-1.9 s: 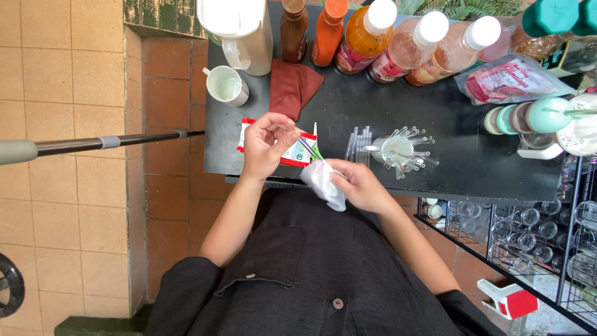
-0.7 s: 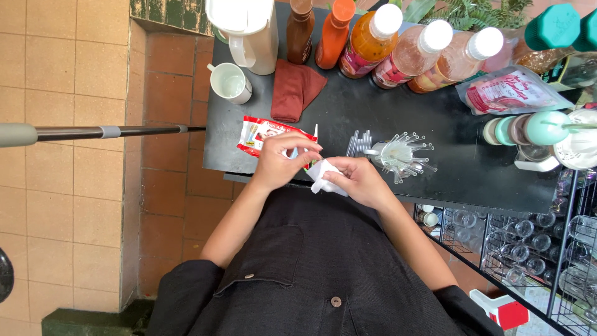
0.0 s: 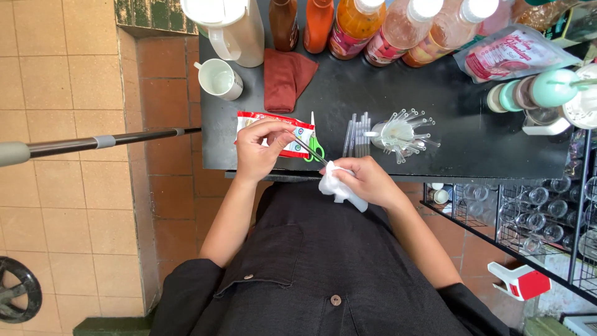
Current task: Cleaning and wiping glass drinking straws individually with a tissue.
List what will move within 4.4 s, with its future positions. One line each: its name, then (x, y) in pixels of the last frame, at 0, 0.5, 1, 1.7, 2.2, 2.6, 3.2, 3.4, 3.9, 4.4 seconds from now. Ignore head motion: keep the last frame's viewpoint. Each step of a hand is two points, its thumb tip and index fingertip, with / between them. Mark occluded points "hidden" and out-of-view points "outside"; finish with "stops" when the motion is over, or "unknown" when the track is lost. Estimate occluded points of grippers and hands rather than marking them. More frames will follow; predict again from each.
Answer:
white tissue: (339, 186) (322, 169) (312, 173) (323, 171) (328, 181) (332, 181) (341, 150) (351, 141) (367, 129) (369, 135)
clear glass straw: (310, 150) (305, 145) (304, 152) (310, 151) (304, 150) (303, 148) (314, 134) (341, 175) (347, 150) (347, 150)
left hand: (295, 136)/(291, 128) (294, 137)/(293, 130) (306, 152)/(307, 142) (313, 151)/(316, 144) (294, 144)/(297, 139) (284, 129)/(287, 121) (312, 147)/(309, 133) (320, 157)/(320, 154) (331, 164)/(335, 155) (328, 161)/(336, 162)
right hand: (334, 174)/(324, 172) (325, 164)/(316, 153) (323, 166)/(313, 147) (324, 165)/(314, 153) (327, 171)/(314, 173) (330, 171)/(317, 173) (348, 149)/(342, 140) (361, 139)/(352, 126) (377, 132)/(377, 122) (366, 139)/(369, 131)

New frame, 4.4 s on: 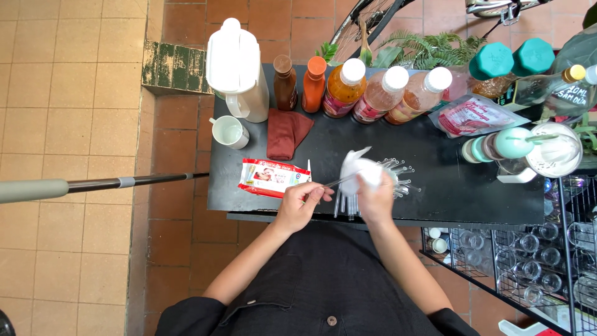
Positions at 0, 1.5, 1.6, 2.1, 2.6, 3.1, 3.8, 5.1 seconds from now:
white tissue: (359, 171) (371, 166) (368, 167) (322, 176) (349, 163) (355, 161) (370, 166) (332, 187)
clear glass straw: (340, 182) (340, 180) (338, 181) (341, 169) (341, 171) (331, 176) (343, 182) (337, 160)
left hand: (323, 188)/(330, 191) (315, 193)/(322, 188) (313, 193)/(318, 186) (309, 191)/(312, 184) (312, 196)/(316, 188) (307, 193)/(312, 185) (324, 200)/(329, 192) (309, 182)/(313, 180)
right hand: (356, 174)/(359, 167) (377, 164)/(379, 156) (374, 166)/(376, 159) (323, 185)/(323, 176) (349, 167)/(349, 160) (357, 160)/(356, 157) (370, 165)/(369, 161) (335, 187)/(328, 181)

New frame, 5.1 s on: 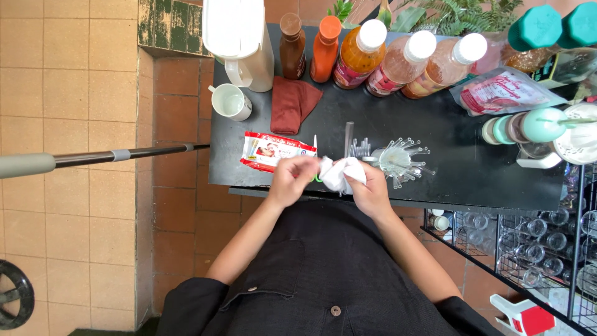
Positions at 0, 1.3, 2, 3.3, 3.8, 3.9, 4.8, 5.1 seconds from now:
white tissue: (341, 174) (412, 196) (416, 193) (358, 146) (351, 135) (335, 143) (357, 139) (337, 143)
clear glass straw: hidden hidden hidden (334, 169) (326, 162) (329, 155) (330, 164) (338, 154)
left hand: (317, 168)/(321, 165) (352, 144)/(347, 127) (386, 159)/(381, 147) (323, 181)/(317, 183) (317, 176)/(313, 178) (316, 175)/(312, 177) (318, 179)/(314, 183) (321, 178)/(317, 180)
right hand: (344, 173)/(337, 166) (440, 196)/(425, 182) (442, 191)/(426, 179) (374, 136)/(363, 129) (353, 131)/(350, 125) (342, 140)/(337, 132) (360, 140)/(358, 128) (345, 148)/(343, 136)

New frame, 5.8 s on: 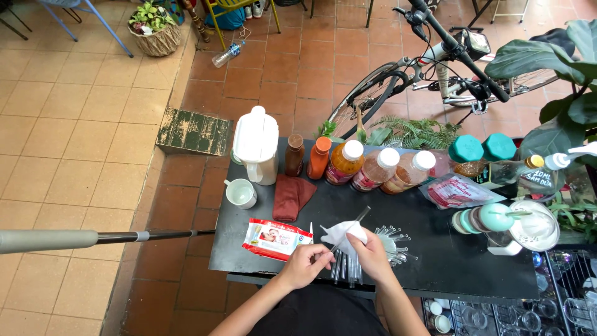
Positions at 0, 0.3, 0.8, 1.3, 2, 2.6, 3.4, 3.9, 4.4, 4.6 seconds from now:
white tissue: (343, 234) (371, 226) (364, 228) (332, 242) (337, 268) (337, 263) (330, 264) (326, 269) (321, 266) (326, 270)
clear glass straw: (348, 231) (346, 243) (344, 248) (350, 224) (325, 236) (325, 235) (314, 231) (303, 240) (307, 246) (304, 237)
left hand: (330, 255)/(331, 262) (331, 256)/(331, 262) (335, 259)/(332, 262) (333, 257)/(329, 260) (318, 226)/(321, 216) (318, 225)/(319, 217) (305, 221)/(306, 212) (293, 232)/(294, 228) (307, 246)/(306, 240) (290, 225)/(288, 217)
right hand: (348, 235)/(342, 229) (373, 225)/(370, 216) (370, 229)/(366, 221) (338, 245)/(332, 238) (340, 260)/(328, 253) (337, 253)/(327, 246) (333, 256)/(321, 248) (321, 258)/(309, 262) (318, 260)/(309, 248) (325, 259)/(316, 263)

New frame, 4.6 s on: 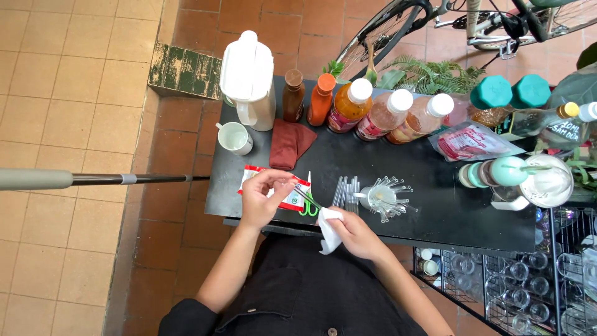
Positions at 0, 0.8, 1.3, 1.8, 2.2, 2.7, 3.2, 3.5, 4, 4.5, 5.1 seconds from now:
white tissue: (329, 230) (324, 229) (329, 231) (334, 230) (333, 230) (334, 223) (334, 214) (336, 220) (344, 226) (375, 232) (412, 231)
clear glass straw: (307, 197) (311, 197) (309, 197) (320, 199) (319, 203) (315, 193) (323, 201) (318, 194) (309, 187) (328, 184) (335, 185)
left hand: (292, 185)/(291, 176) (304, 188)/(303, 179) (296, 175)/(293, 175) (319, 188)/(319, 183) (317, 197)/(319, 189) (305, 176)/(306, 176) (329, 194)/(329, 190) (319, 178)/(318, 175) (295, 160)/(295, 161) (333, 198)/(326, 196) (355, 210)/(356, 206)
right hand: (328, 219)/(319, 223) (326, 218)/(315, 216) (327, 220)/(317, 218) (333, 218)/(320, 216) (335, 222)/(322, 217) (333, 215)/(321, 218) (334, 210)/(322, 208) (336, 214)/(322, 214) (346, 220)/(333, 220) (397, 226)/(374, 222) (439, 230)/(421, 219)

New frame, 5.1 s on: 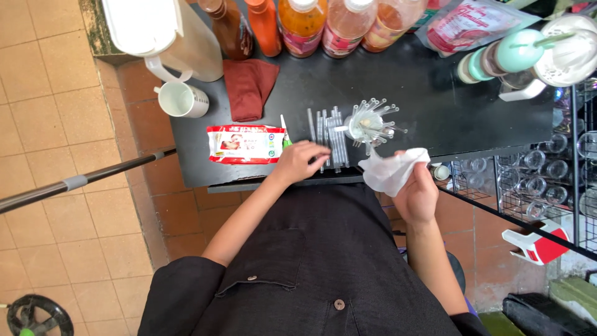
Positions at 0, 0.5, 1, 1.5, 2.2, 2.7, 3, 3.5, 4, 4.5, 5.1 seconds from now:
white tissue: (392, 170) (422, 161) (342, 135) (246, 177) (225, 190) (278, 183) (304, 178) (354, 153) (377, 135) (348, 151) (354, 136)
clear glass straw: hidden (355, 130) (314, 156) (235, 166) (208, 164) (248, 148) (305, 150) (342, 185) (363, 155) (367, 135) (373, 127)
left hand: (327, 159)/(327, 154) (364, 134)/(362, 126) (282, 144)/(285, 139) (229, 163)/(234, 157) (196, 157)/(196, 151) (234, 138)/(235, 134) (305, 150)/(305, 142) (334, 167)/(329, 166) (348, 174)/(348, 169) (343, 171)/(338, 165) (336, 156)/(339, 148)
right hand: (422, 161)/(401, 153) (458, 154)/(436, 137) (372, 132)/(342, 124) (246, 169)/(236, 156) (226, 179)/(217, 181) (278, 172)/(267, 177) (310, 169)/(299, 170) (360, 151)/(354, 134) (386, 132)/(384, 118) (353, 150)/(344, 144) (359, 135)/(354, 126)

